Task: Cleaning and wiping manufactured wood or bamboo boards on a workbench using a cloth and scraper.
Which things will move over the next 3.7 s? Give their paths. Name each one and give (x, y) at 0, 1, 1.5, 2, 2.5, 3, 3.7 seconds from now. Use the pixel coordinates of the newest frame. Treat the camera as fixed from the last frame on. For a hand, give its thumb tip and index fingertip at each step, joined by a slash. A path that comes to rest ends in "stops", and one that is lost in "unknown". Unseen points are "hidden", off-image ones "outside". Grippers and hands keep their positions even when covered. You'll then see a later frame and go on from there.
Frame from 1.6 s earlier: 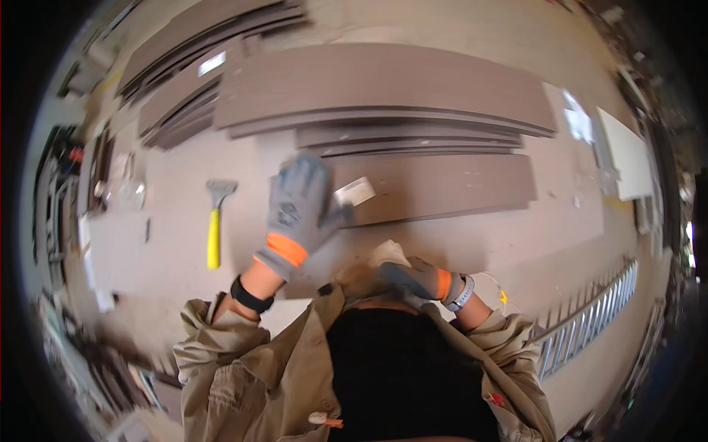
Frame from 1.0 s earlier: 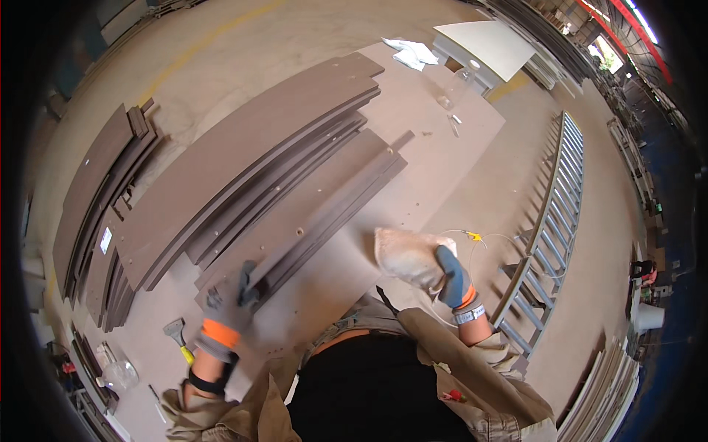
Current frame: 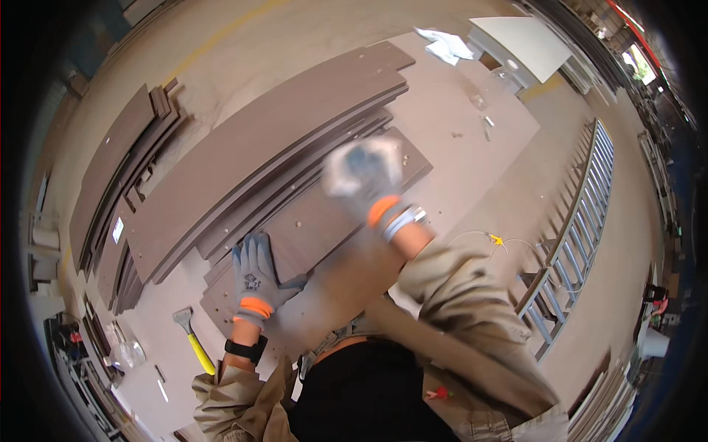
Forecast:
beige folded cloth: (361, 166) (300, 247) (386, 176) (300, 278) (283, 252) (262, 271) (297, 284)
clear plastic bottle: (127, 351) (127, 351) (127, 351) (148, 344) (140, 346) (183, 306) (250, 348)
left hand: (298, 281)/(262, 237) (279, 269)/(255, 247) (157, 351)/(157, 370) (163, 358)/(156, 359) (139, 339)/(131, 341) (200, 341)/(168, 282) (260, 372)/(237, 324)
right hand: (344, 194)/(347, 173) (317, 288)/(297, 264) (383, 195)/(385, 175) (321, 247)/(301, 250) (313, 229)/(286, 225) (293, 266)/(265, 248) (332, 266)/(296, 258)

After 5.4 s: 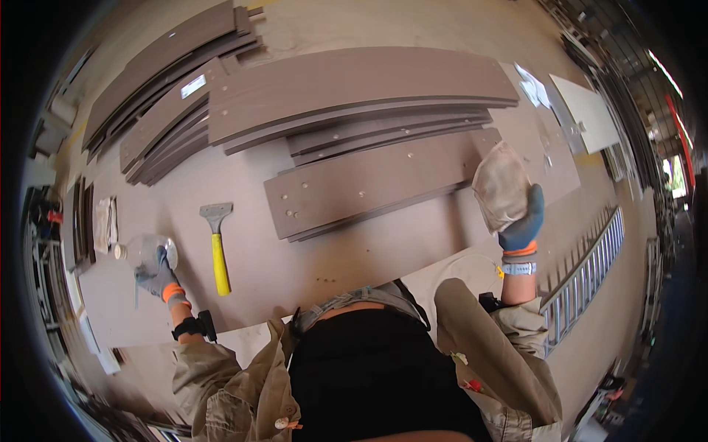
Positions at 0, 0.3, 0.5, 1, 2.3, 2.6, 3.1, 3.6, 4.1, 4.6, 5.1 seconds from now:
beige folded cloth: (501, 188) (342, 199) (397, 189) (341, 208) (463, 144) (457, 136) (401, 157) (482, 144) (327, 169) (320, 217) (359, 190)
brown drilled board with label: (383, 179) (383, 179) (383, 179) (383, 179) (399, 179) (395, 177) (403, 178) (383, 185) (394, 172) stops
left hand: (162, 246)/(139, 261) (169, 260)/(143, 268) (255, 239)/(252, 231) (274, 209)/(277, 222) (256, 224)/(258, 231) (253, 223)/(256, 228) (251, 223)/(253, 225) (262, 251)/(251, 235) (242, 230)/(275, 231) (230, 234)/(280, 226) (265, 226)/(281, 228)
right hand: (534, 187)/(510, 168) (339, 231)/(342, 202) (389, 215)/(397, 179) (337, 247)/(332, 211) (438, 155)/(448, 135) (433, 144)/(441, 127) (395, 167)/(393, 141) (462, 153)/(470, 131) (315, 198)/(310, 161) (320, 257)/(307, 222) (354, 229)/(355, 188)

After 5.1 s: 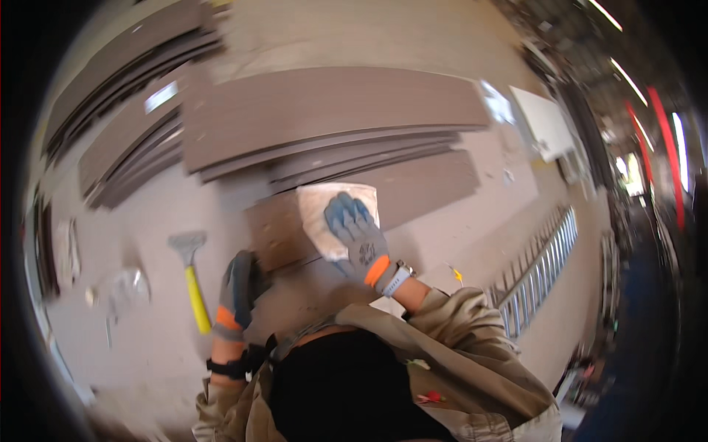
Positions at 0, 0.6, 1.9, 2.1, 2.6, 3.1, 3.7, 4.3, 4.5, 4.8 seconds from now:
beige folded cloth: (336, 217) (477, 163) (478, 185) (473, 200) (463, 217) (461, 220) (460, 214) (465, 221) (467, 224) (474, 234)
yellow-handled scraper: (193, 276) (193, 276) (183, 276) (181, 274) (187, 261) (219, 246) (216, 247) (281, 221) (312, 206) (351, 186)
left hand: (242, 257)/(257, 257) (266, 248)/(259, 257) (203, 274)/(183, 279) (194, 279)/(171, 278) (195, 289)/(184, 278) (210, 263)/(198, 250) (201, 267)/(190, 253) (256, 249)/(249, 228) (287, 230)/(280, 213) (331, 204)/(320, 188)
right hand: (333, 256)/(333, 214) (473, 162)/(473, 167) (500, 186)/(484, 174) (505, 202)/(489, 188) (495, 218)/(477, 206) (492, 221)/(475, 208) (488, 220)/(478, 207) unknown

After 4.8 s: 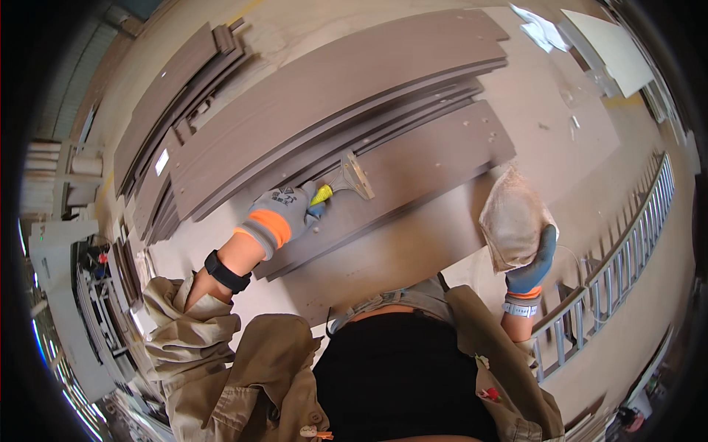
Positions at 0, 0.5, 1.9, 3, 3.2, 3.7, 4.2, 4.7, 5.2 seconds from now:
beige folded cloth: (514, 221) (522, 211) (518, 194) (464, 260) (464, 264) (507, 243) (559, 231) (564, 228) (568, 230)
yellow-handled scraper: (330, 190) (381, 153) (226, 247) (243, 293) (254, 286) (299, 265) (375, 222) (463, 165) (498, 148)
left hand: (316, 212)/(305, 197) (364, 171)/(353, 158) (227, 273)/(222, 256) (239, 305)/(235, 288) (251, 299)/(245, 284) (287, 283)/(282, 269) (352, 245)/(344, 226) (435, 181)/(428, 168) (477, 156)/(466, 143)
right hand: (546, 232)/(536, 211) (556, 222)/(539, 202) (543, 207)/(547, 186) (504, 271)/(492, 246) (499, 279)/(495, 252) (524, 267)/(545, 242) (564, 252)/(587, 237) (568, 245)/(585, 231) (581, 246)/(584, 229)

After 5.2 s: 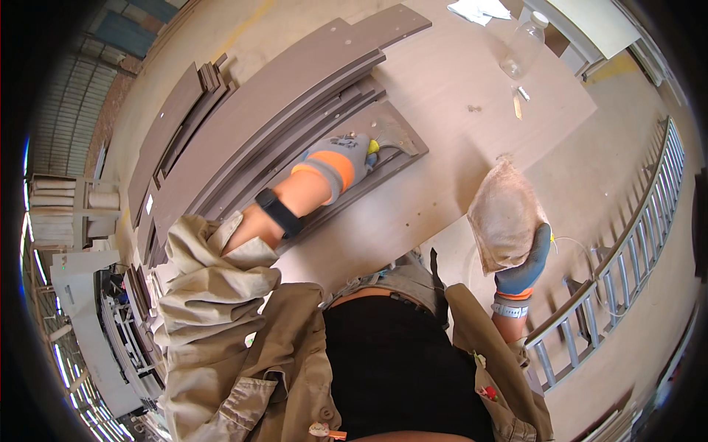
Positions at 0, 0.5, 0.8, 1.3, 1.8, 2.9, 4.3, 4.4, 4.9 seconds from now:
beige folded cloth: (506, 217) (515, 238) (475, 202) (258, 224) (277, 193) (219, 270) (250, 214) (252, 204) (401, 251)
yellow-handled scraper: (378, 145) (318, 160) (266, 220) (220, 312) (202, 291) (205, 298) stops
brown drilled board with label: (343, 177) (343, 177) (343, 177) (343, 177) (343, 177) (299, 209) (251, 162) (247, 149) (258, 117)
left hand: (367, 158)/(358, 148) (314, 173)/(300, 173) (266, 235)/(262, 238) (229, 315)/(228, 318) (211, 293)/(205, 290) (217, 282)/(229, 273) (180, 302)/(167, 283) (166, 277)/(161, 257) (150, 221)/(151, 217)
right hand: (524, 233)/(533, 212) (544, 256)/(541, 233) (512, 199)/(491, 178) (265, 253)/(248, 227) (267, 219)/(267, 187) (229, 293)/(218, 278) (251, 182)/(233, 175) (263, 173)/(247, 169) (437, 242)/(418, 224)

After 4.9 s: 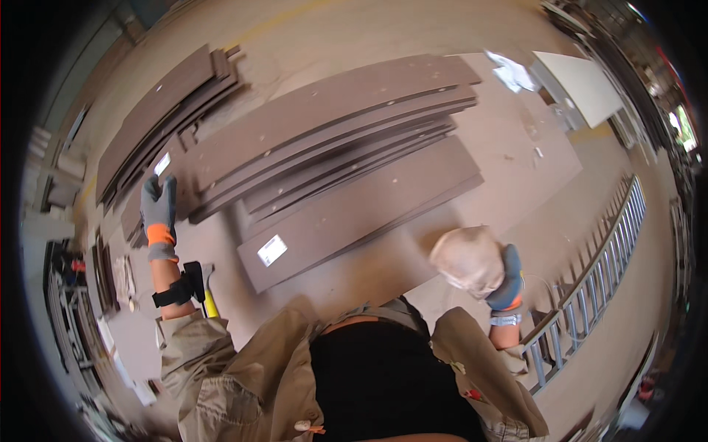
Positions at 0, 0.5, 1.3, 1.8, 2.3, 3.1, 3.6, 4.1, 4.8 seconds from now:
beige folded cloth: (468, 260) (360, 188) (425, 171) (378, 218) (364, 228) (446, 185) (404, 167) (445, 158) (266, 292)
brown drilled board with label: (365, 210) (344, 219) (336, 220) (338, 224) (373, 210) (374, 209) (366, 213) (342, 225) (311, 245)
left hand: (166, 183)/(165, 179) (272, 276)/(277, 282) (268, 280)/(271, 273) (265, 283)/(269, 272) (252, 282)/(262, 272) (241, 297)/(251, 287) (240, 291)/(249, 289) (248, 287)/(253, 282) (221, 301)/(243, 278)
right hand: (502, 251)/(483, 238) (345, 219)/(349, 197) (405, 199)/(412, 171) (383, 241)/(375, 213) (373, 253)/(368, 223) (429, 212)/(441, 181) (384, 181)/(388, 170) (417, 168)/(419, 152) (293, 318)/(265, 299)

